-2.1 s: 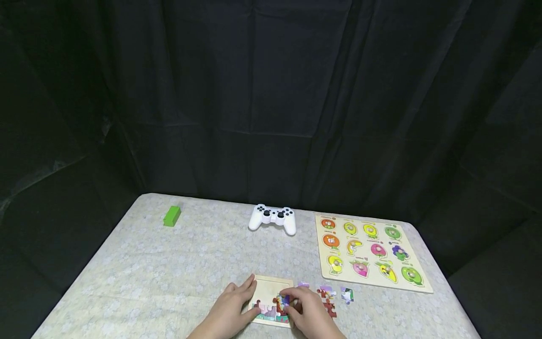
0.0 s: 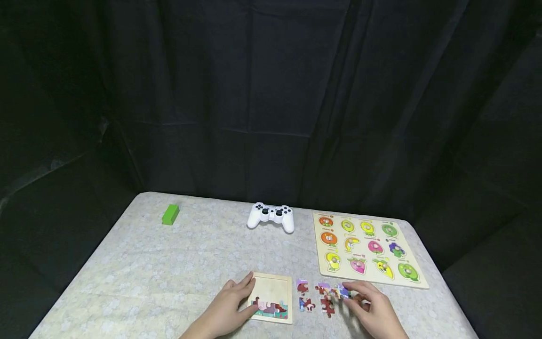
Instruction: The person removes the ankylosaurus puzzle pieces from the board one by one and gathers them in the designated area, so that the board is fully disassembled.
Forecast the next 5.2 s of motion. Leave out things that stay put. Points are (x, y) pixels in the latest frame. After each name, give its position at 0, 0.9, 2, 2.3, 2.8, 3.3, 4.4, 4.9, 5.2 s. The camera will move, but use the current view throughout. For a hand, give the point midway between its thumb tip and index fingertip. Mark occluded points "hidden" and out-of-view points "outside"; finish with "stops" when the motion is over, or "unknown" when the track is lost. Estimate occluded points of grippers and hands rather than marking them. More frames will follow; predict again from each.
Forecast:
blue and orange jigsaw piece: (341, 292) (349, 313) stops
right hand: (348, 287) (354, 306) (299, 268) (277, 275) (263, 299) stops

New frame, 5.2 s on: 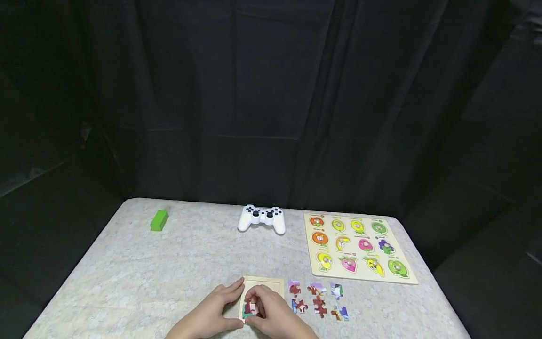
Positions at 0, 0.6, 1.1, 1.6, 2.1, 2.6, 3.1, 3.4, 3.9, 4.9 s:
pink and teal corner jigsaw piece: (250, 309) (250, 309) (250, 310) (250, 309) (251, 309) (250, 308) (249, 308) (249, 308) (250, 304) (305, 309)
right hand: (255, 303) (257, 301) (256, 305) (255, 305) (257, 305) (256, 302) (257, 302) (257, 301) (259, 298) (313, 303)

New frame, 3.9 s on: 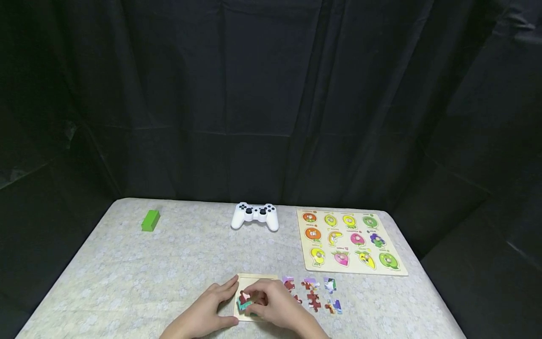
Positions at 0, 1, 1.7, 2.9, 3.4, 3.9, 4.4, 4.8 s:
pink and teal corner jigsaw piece: (245, 301) (300, 305) (295, 324) stops
right hand: (254, 295) (307, 298) (303, 318) (296, 304) (263, 296) (262, 302) stops

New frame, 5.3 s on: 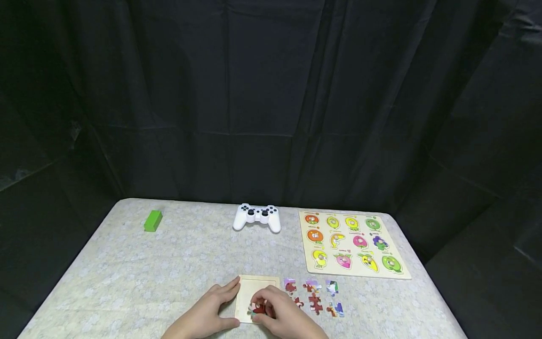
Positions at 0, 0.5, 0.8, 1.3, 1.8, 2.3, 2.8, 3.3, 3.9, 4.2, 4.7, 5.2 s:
red and teal edge jigsaw piece: (257, 309) (256, 308) (255, 305) (257, 302) (269, 298) (301, 297) (321, 315) (321, 327) stops
right hand: (262, 304) (262, 303) (260, 301) (263, 296) (275, 290) (306, 292) (326, 309) (325, 318) (325, 314) (324, 309) (307, 296) (282, 292)

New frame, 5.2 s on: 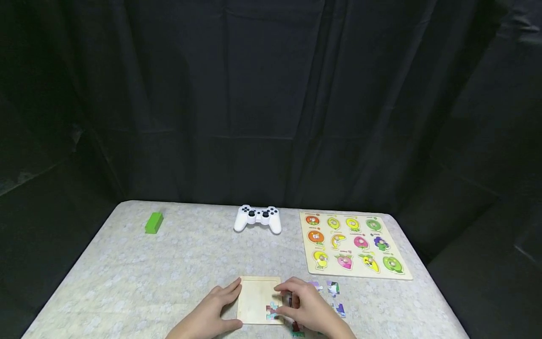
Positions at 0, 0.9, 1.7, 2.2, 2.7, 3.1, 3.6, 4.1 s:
teal corner jigsaw piece: (273, 312) (272, 312) (272, 310) (272, 310) (281, 304) (316, 303) (340, 325) (342, 331)
right hand: (284, 293) (280, 304) (281, 304) (280, 303) (290, 295) (323, 297) (347, 319) (348, 324)

